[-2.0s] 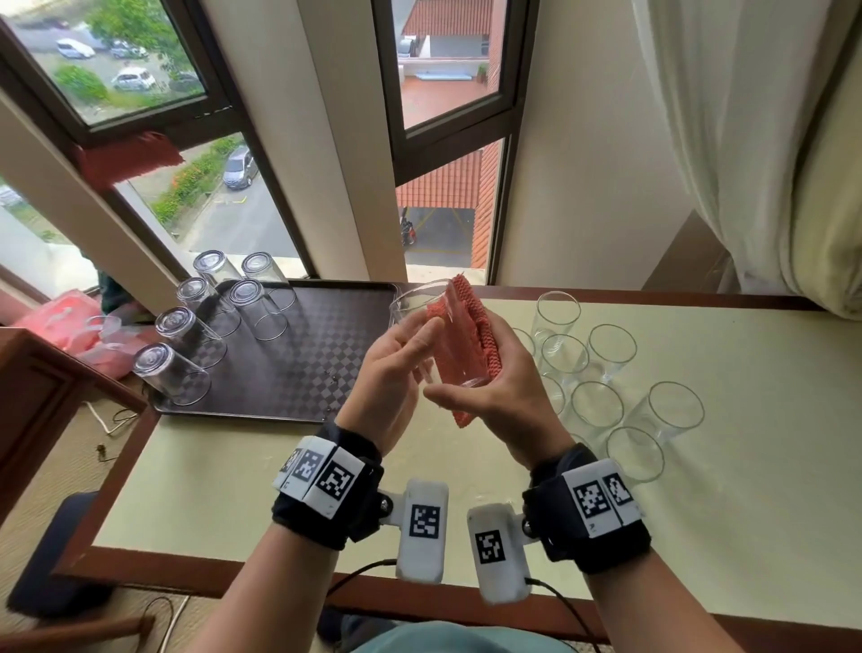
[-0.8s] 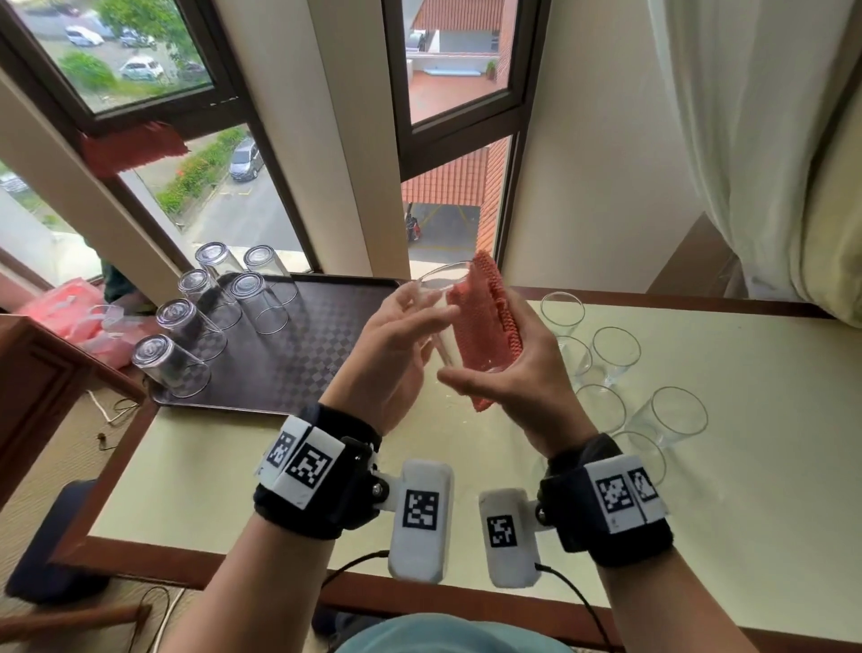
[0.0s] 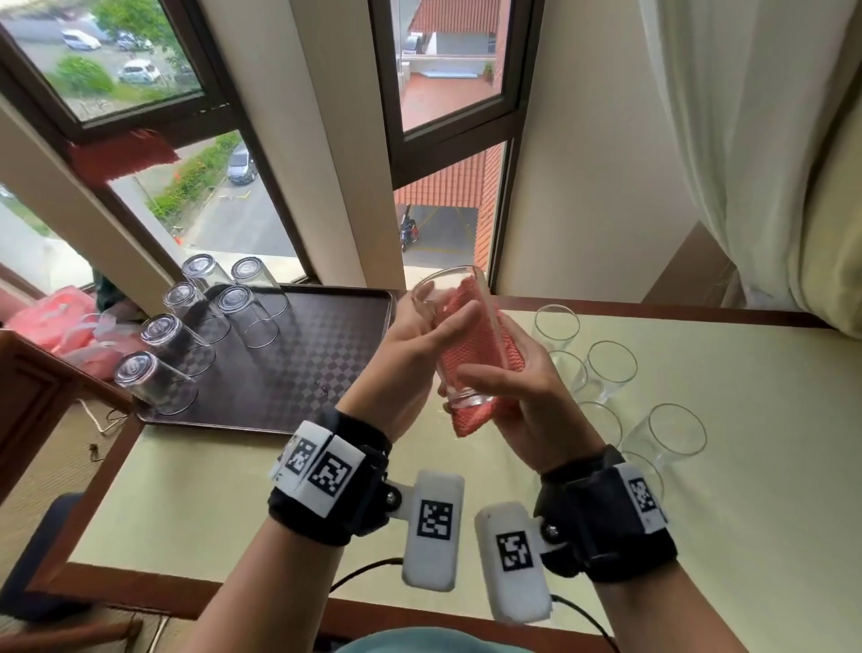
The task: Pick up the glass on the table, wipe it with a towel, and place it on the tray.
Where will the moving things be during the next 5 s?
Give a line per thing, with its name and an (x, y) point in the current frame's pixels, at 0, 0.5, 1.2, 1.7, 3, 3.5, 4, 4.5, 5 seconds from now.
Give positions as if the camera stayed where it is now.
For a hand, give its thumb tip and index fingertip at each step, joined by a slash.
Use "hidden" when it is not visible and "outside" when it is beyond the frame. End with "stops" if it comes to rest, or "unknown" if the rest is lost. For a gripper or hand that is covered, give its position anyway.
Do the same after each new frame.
clear drinking glass: (461, 337) (465, 337) (459, 324) (478, 327) (458, 324) (459, 322) (450, 329) (446, 338) (440, 320)
red towel: (482, 357) (488, 356) (484, 335) (498, 332) (482, 319) (486, 323) (475, 331) (469, 331) (466, 326)
left hand: (487, 309)/(449, 288) (485, 305)/(455, 279) (451, 310)/(413, 264) (481, 306)/(441, 258) (466, 322)/(416, 259) (494, 314)/(434, 260) (477, 306)/(421, 265) (469, 316)/(424, 291) (450, 300)/(438, 274)
right hand: (451, 378)/(452, 306) (457, 388)/(457, 304) (453, 378)/(465, 291) (470, 366)/(478, 279) (430, 381)/(470, 271) (430, 368)/(474, 271) (422, 377)/(457, 281) (414, 390)/(446, 289) (408, 380)/(444, 279)

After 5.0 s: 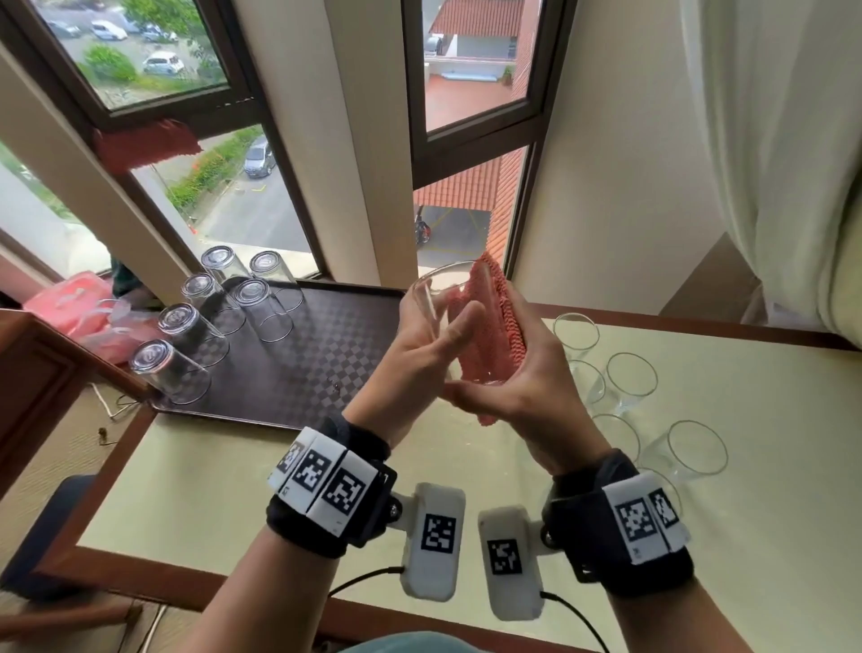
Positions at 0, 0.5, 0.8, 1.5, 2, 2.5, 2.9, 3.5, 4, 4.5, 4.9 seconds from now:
clear drinking glass: (466, 324) (462, 336) (469, 327) (451, 341) (446, 348) (456, 355) (500, 372) (504, 358) (489, 348) (517, 360) (512, 370)
red towel: (493, 333) (485, 358) (493, 334) (472, 358) (470, 359) (491, 361) (553, 344) (559, 350) (541, 337) (558, 330) (557, 352)
left hand: (479, 305)/(464, 277) (474, 293)/(468, 292) (460, 306)/(447, 279) (441, 295)/(468, 296) (433, 301)/(461, 308) (475, 331)/(450, 326) (506, 406)/(469, 330) (521, 391)/(475, 324) (509, 382)/(459, 316) (538, 404)/(486, 322) (536, 414)/(479, 325)
right hand: (433, 385)/(470, 283) (437, 390)/(452, 304) (439, 383)/(480, 282) (434, 401)/(451, 300) (431, 398)/(447, 301) (451, 417)/(469, 314) (529, 410)/(528, 326) (559, 407)/(540, 319) (539, 392)/(516, 315) (560, 404)/(531, 310) (563, 420)/(540, 337)

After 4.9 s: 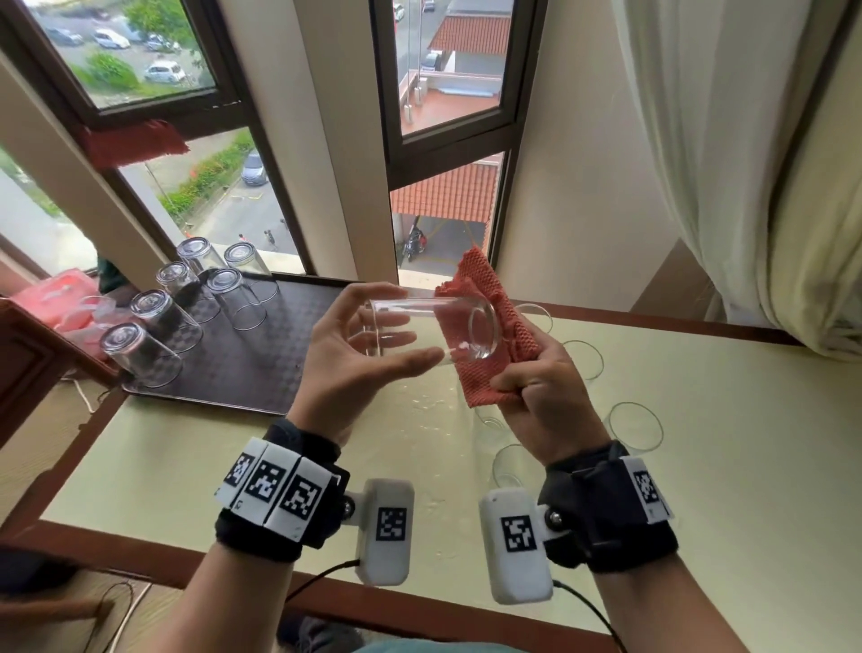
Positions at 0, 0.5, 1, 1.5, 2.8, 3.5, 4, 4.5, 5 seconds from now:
clear drinking glass: (431, 330) (451, 353) (395, 343) (390, 387) (370, 360) (380, 347) (383, 341) (387, 335) (384, 351)
red towel: (488, 324) (483, 340) (439, 355) (428, 382) (398, 371) (403, 354) (408, 342) (416, 336) (417, 354)
left hand: (445, 365)/(407, 293) (478, 408)/(430, 326) (428, 349)/(419, 311) (383, 395)/(398, 332) (357, 357)/(359, 332) (365, 334)/(383, 328) (383, 341)/(368, 315) (412, 376)/(384, 324) (385, 379)/(389, 339)
right hand: (492, 387)/(472, 311) (464, 352)/(474, 310) (399, 379)/(407, 333) (403, 421)/(404, 353) (422, 401)/(389, 366) (396, 369)/(401, 344) (399, 371)/(403, 333) (427, 375)/(418, 333) (417, 382)/(419, 350)

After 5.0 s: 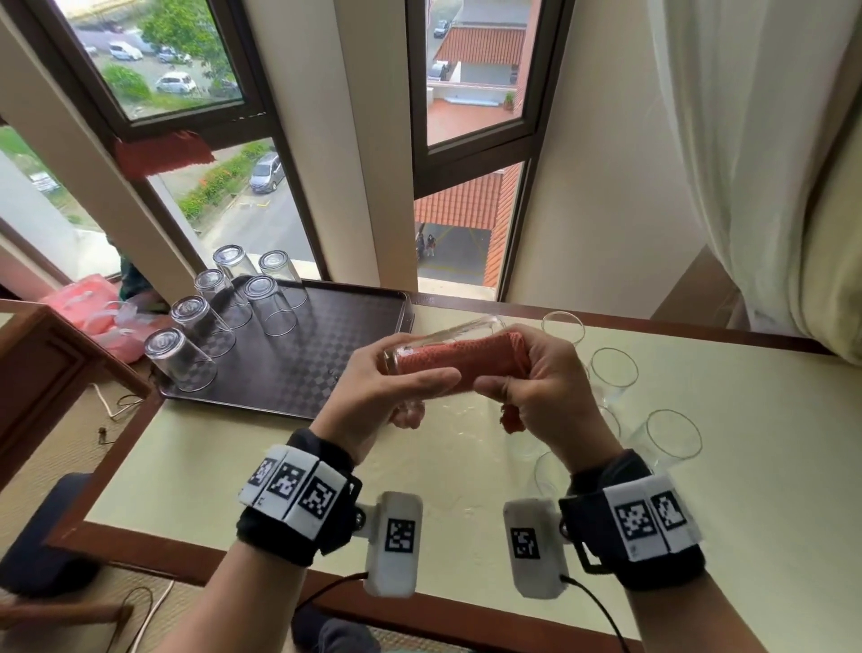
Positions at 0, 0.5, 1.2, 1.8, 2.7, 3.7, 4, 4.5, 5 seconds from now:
clear drinking glass: (444, 357) (445, 356) (450, 348) (451, 346) (452, 348) (490, 363) (499, 355) (453, 369) hidden
red towel: (474, 359) (475, 361) (471, 353) (473, 350) (473, 349) (508, 364) (518, 359) (491, 373) hidden
left hand: (451, 383)/(444, 344) (451, 390)/(446, 346) (459, 399)/(440, 322) (455, 396)/(442, 312) (466, 379)/(444, 322) (508, 396)/(477, 344) (492, 360)/(480, 336) (463, 390)/(444, 337) unknown
right hand: (473, 387)/(478, 356) (479, 393)/(477, 361) (464, 371)/(462, 337) (470, 364)/(471, 330) (472, 370)/(471, 330) (518, 402)/(506, 355) (544, 396)/(521, 348) (501, 409)/(497, 363) unknown

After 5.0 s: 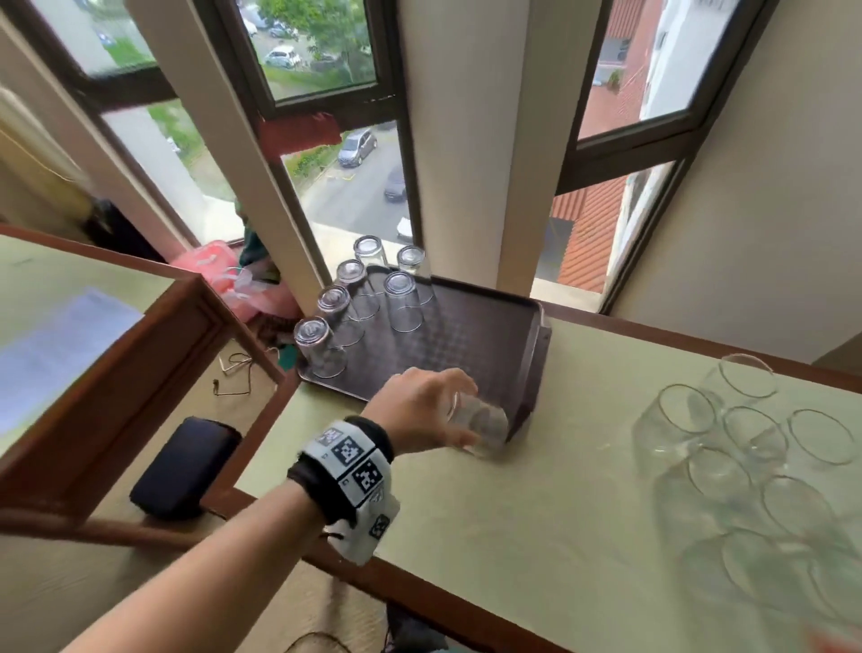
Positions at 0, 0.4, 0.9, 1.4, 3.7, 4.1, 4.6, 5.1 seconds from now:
red towel: hidden hidden hidden hidden hidden (754, 361) (748, 372) (736, 363)
clear drinking glass: (672, 425) (672, 425) (672, 425) (672, 425) hidden (668, 372) (692, 374) (705, 355)

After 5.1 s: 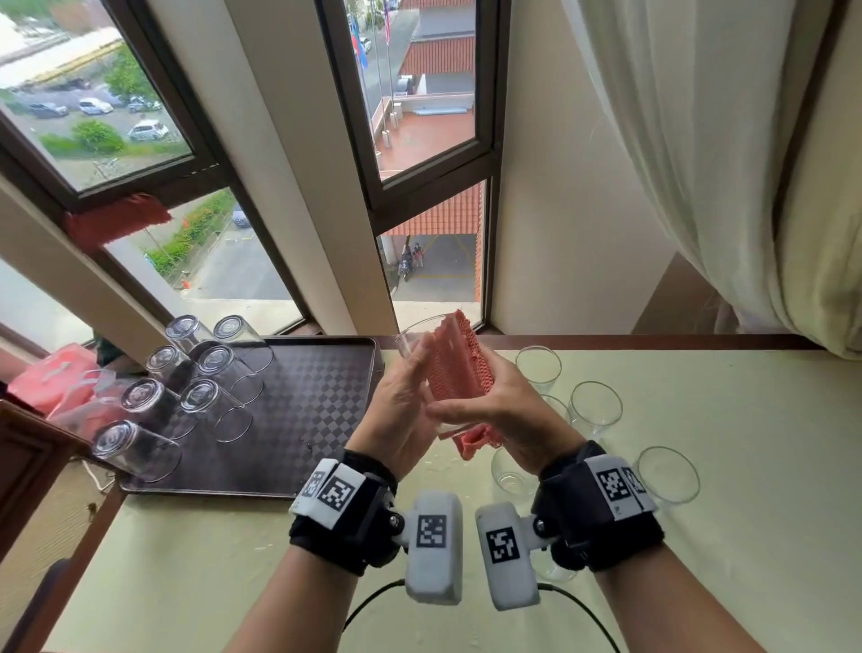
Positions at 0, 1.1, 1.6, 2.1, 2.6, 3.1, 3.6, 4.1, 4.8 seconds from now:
red towel: (461, 377) (467, 379) (474, 370) (466, 369) (461, 372) (471, 371) (456, 366) (464, 356) (454, 354)
clear drinking glass: (439, 376) (446, 366) (449, 357) (442, 354) (439, 356) (444, 350) (431, 347) stops
left hand: (435, 343)/(459, 338) (461, 348)/(453, 324) (465, 328)/(468, 319) (455, 325)/(469, 321) (452, 325)/(444, 313) (463, 319)/(441, 311) (439, 321)/(443, 321) (432, 317)/(425, 315) (450, 313)/(418, 300)
right hand: (423, 413)/(433, 351) (436, 410)/(434, 342) (444, 392)/(440, 332) (435, 401)/(437, 327) (431, 405)/(433, 328) (445, 390)/(443, 323) (436, 383)/(435, 314) (430, 379)/(449, 300) (476, 319)/(436, 301)

